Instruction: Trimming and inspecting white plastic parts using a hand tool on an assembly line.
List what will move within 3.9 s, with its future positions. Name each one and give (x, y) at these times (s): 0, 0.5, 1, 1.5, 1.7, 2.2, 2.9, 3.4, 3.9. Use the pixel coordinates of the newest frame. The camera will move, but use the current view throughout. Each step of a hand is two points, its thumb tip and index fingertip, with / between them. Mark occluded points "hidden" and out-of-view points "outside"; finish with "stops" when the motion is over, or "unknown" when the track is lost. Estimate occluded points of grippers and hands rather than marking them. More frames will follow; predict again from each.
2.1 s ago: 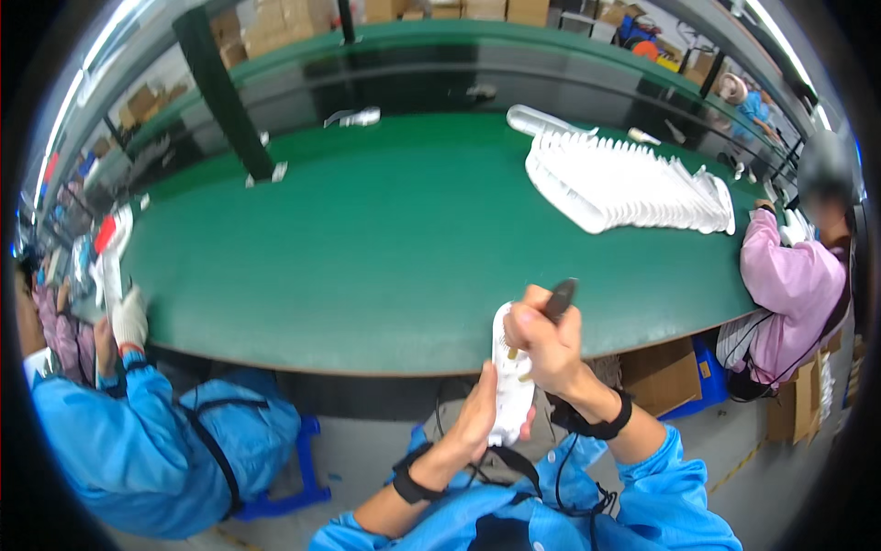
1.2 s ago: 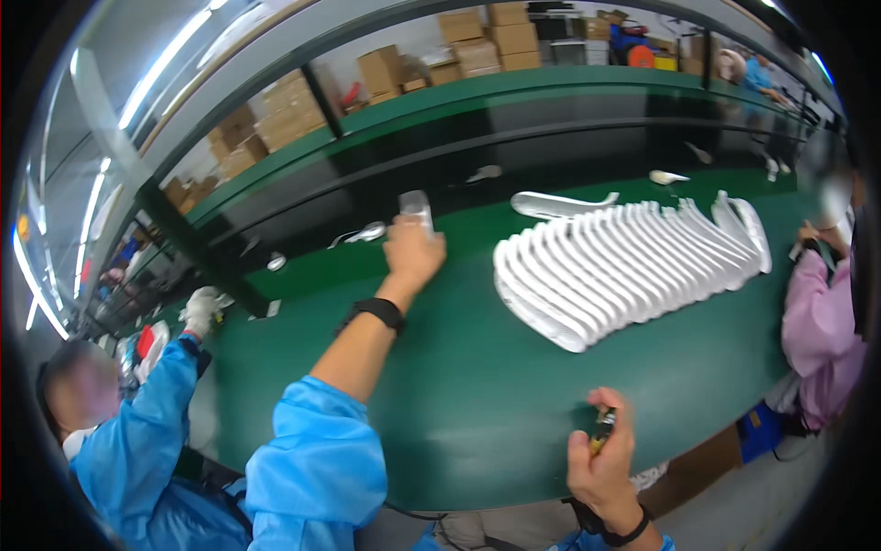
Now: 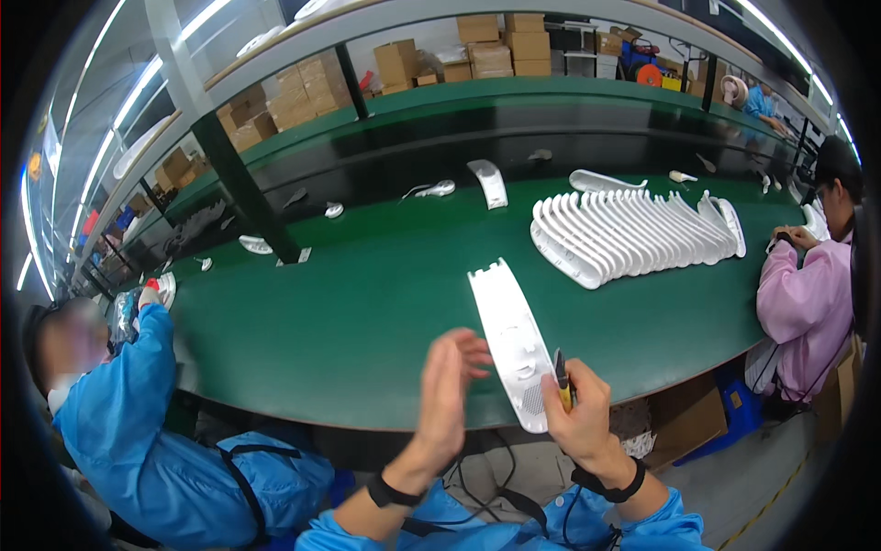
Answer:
yellow-handled cutting pliers: (563, 383) (578, 390) (594, 376) (586, 387) (576, 392) (544, 403) (514, 408) (517, 419) (498, 423)
curved white plastic shell: (512, 344) (446, 406) (441, 410) (436, 419) (448, 434) (486, 431) stops
left hand: (451, 336)/(475, 327) (421, 401)/(476, 382) (421, 407)/(470, 391) (420, 407)/(464, 400) (422, 419)/(482, 423) (460, 424)/(513, 436) (459, 426)/(503, 426) (465, 429)/(512, 439) (467, 424)/(511, 438)
right hand: (548, 385)/(555, 376) (574, 399)/(566, 380) (604, 369)/(580, 376) (607, 367)/(578, 387) (585, 385)/(560, 403) (554, 404)/(527, 414) (500, 409)/(493, 413) (505, 415)/(497, 415) (482, 426)/(482, 422)

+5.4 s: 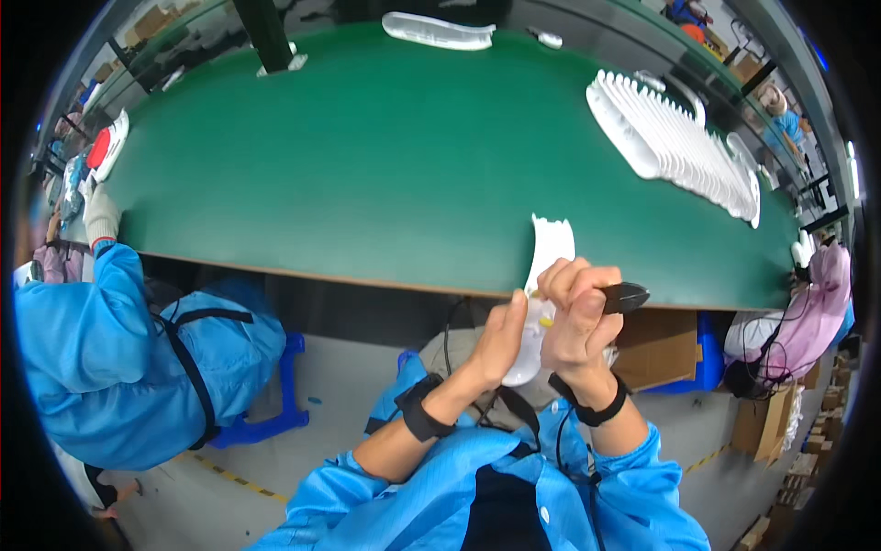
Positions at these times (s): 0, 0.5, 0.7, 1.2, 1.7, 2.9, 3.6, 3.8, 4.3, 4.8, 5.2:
yellow-handled cutting pliers: (602, 302) (662, 324) (664, 312) (631, 296) (627, 300) (603, 318) (621, 199) (662, 247) (627, 253) (633, 258) (661, 261)
curved white plastic shell: (541, 296) (572, 284) (544, 297) (540, 296) (543, 295) (489, 288) (532, 301) (537, 292) (535, 291) (538, 291) (543, 291)
left hand: (519, 293)/(546, 319) (562, 329)/(543, 309) (519, 292)/(559, 319) (513, 292)/(548, 308) (515, 294)/(541, 322) (473, 307)/(552, 267) (511, 289)/(566, 320) (511, 289)/(557, 316) (510, 291)/(552, 299) (513, 292)/(561, 313) (514, 291)/(562, 318)
right hand: (608, 308)/(588, 300) (696, 317)/(662, 318) (682, 300)/(647, 301) (641, 285)/(612, 290) (627, 294)/(605, 295) (584, 319)/(576, 310) (603, 212)/(599, 213) (665, 228)/(639, 252) (635, 229)/(613, 260) (636, 232)/(616, 260) (646, 239)/(626, 259)

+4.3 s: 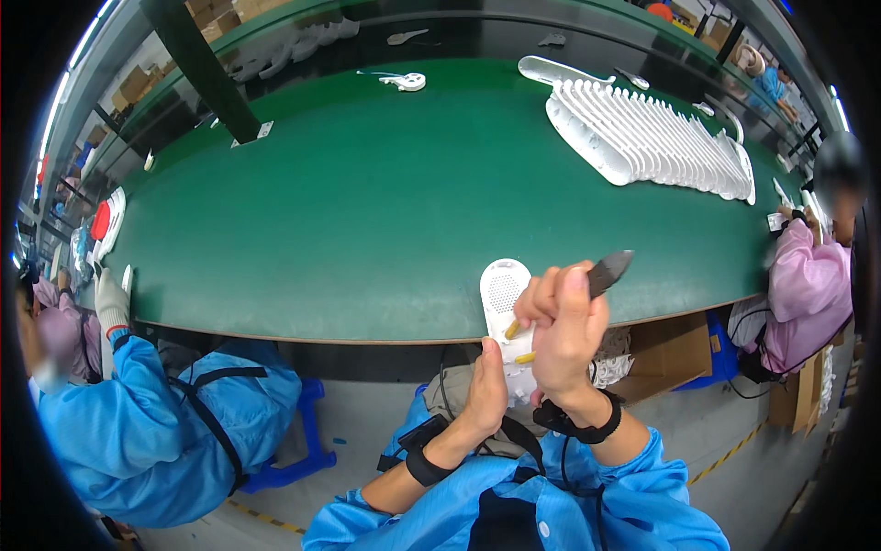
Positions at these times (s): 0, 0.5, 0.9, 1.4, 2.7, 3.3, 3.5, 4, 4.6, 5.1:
yellow-handled cutting pliers: (585, 289) (590, 297) (626, 292) (633, 287) (579, 302) (517, 244) (489, 219) (589, 289) (544, 267) (641, 208)
curved white plastic shell: (509, 331) (509, 330) (511, 330) (512, 329) (507, 333) (496, 353) (498, 369) (494, 345) (496, 343) (509, 323)
left hand: (481, 336)/(531, 334) (485, 336)/(540, 348) (487, 335)/(543, 353) (491, 336)/(543, 339) (489, 333)/(538, 338) (487, 328)/(544, 351) (486, 327)/(541, 364) (483, 323)/(537, 354) (487, 328)/(539, 355) (520, 363)/(513, 343)
right hand: (589, 263)/(572, 298) (588, 270)/(573, 299) (602, 273)/(585, 296) (606, 268)/(588, 290) (557, 294)/(546, 307) (486, 255)/(491, 275) (465, 232)/(472, 242) (551, 281)/(555, 306) (495, 272)/(504, 289) (628, 201)/(622, 206)

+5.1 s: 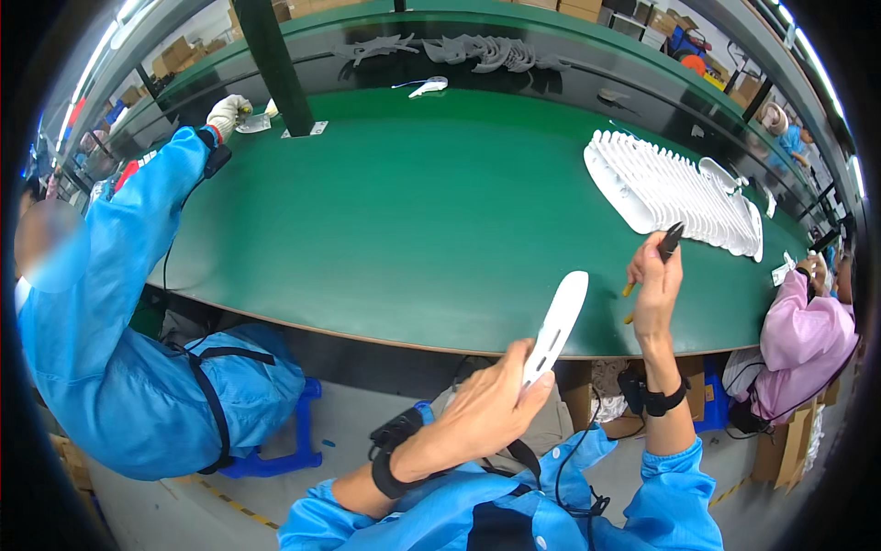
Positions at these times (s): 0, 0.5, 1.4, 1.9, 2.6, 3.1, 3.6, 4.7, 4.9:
yellow-handled cutting pliers: (661, 255) (597, 260) (599, 273) stops
curved white plastic shell: (553, 333) (579, 303) (613, 73) stops
left hand: (546, 376)/(539, 360) (543, 347)/(520, 324) (501, 207)/(487, 177) (454, 258)/(444, 211) (452, 258)/(444, 210) (450, 261)/(439, 215) (428, 259)/(420, 217) (403, 251)/(396, 220) (431, 260)/(436, 220)
right hand: (651, 248)/(646, 252) (597, 269)/(607, 250) (538, 341)/(530, 286) (489, 291)/(494, 239) (530, 453)/(540, 384) (789, 323)/(730, 269) (742, 321)/(670, 309) (612, 316)/(616, 318) (628, 286)/(634, 271)

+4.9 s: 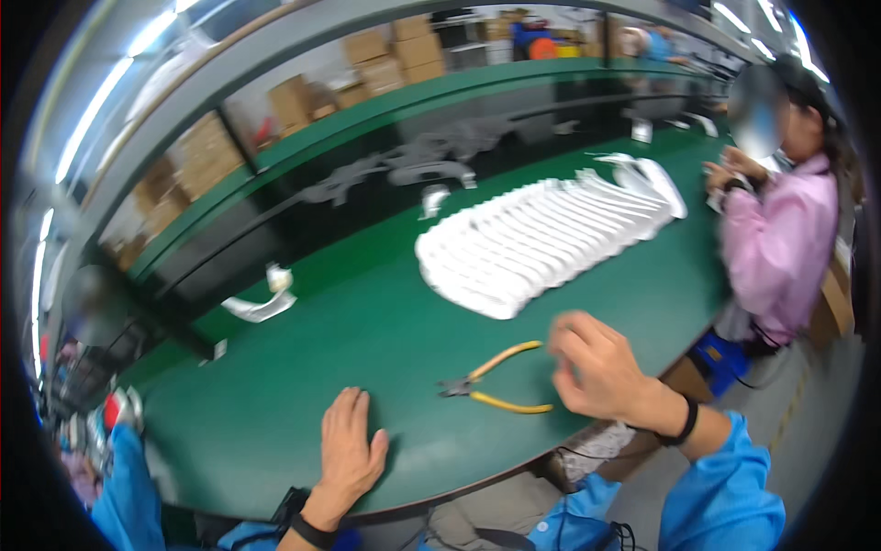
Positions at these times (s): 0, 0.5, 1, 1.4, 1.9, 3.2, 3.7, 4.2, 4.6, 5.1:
nested stack of white plastic shells: (537, 241) (530, 251) (490, 270) (477, 275) stops
curved white plastic shell: hidden hidden (621, 199) (621, 199) (594, 185) (550, 218) (555, 222) (550, 249) stops
curved white plastic shell: hidden hidden (607, 191) (607, 191) (607, 191) (607, 191) (607, 191) (610, 187) (562, 176) (561, 185)
left hand: (376, 434)/(361, 399) (405, 291)/(399, 273) (360, 302)/(377, 294) (329, 310)/(343, 307) (328, 311)/(338, 307) (338, 311)/(343, 307) (327, 313)/(337, 309) (325, 312)/(332, 309) stops
right hand: (571, 365)/(567, 353) (613, 171)/(621, 177) (536, 214)/(555, 227) (574, 187)/(589, 188) (618, 193)/(619, 190) (571, 236)/(586, 225) (567, 235)/(570, 225) (611, 219)/(621, 213) (592, 221)/(586, 208) (595, 236)/(582, 224)

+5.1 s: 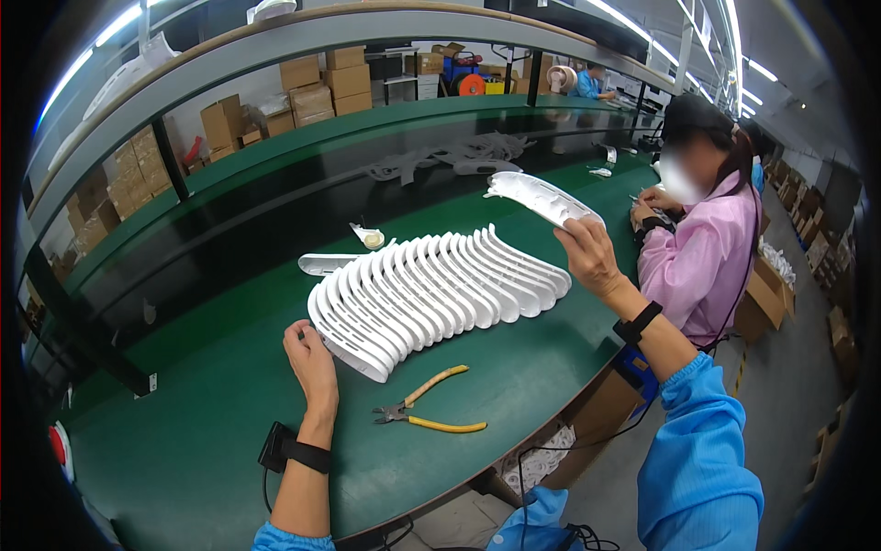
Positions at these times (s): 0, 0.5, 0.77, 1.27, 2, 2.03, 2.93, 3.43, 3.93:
curved white plastic shell: (544, 200) (527, 210) (484, 193) stops
curved white plastic shell: (330, 263) (330, 263) (330, 263) (354, 247) (428, 201) stops
left hand: (307, 328)/(311, 325) (310, 328)/(310, 324) (312, 327)/(312, 324) (315, 326)/(312, 323) (263, 324)/(247, 307) (250, 332)/(233, 310) (594, 510)/(615, 454) unknown
right hand: (572, 239)/(563, 229) (554, 222)/(548, 213) (481, 186)/(474, 170) (393, 231)/(391, 228) (265, 312)/(254, 288) (275, 334)/(257, 306) (575, 489)/(585, 455) (647, 463)/(648, 433) (697, 434)/(686, 410)

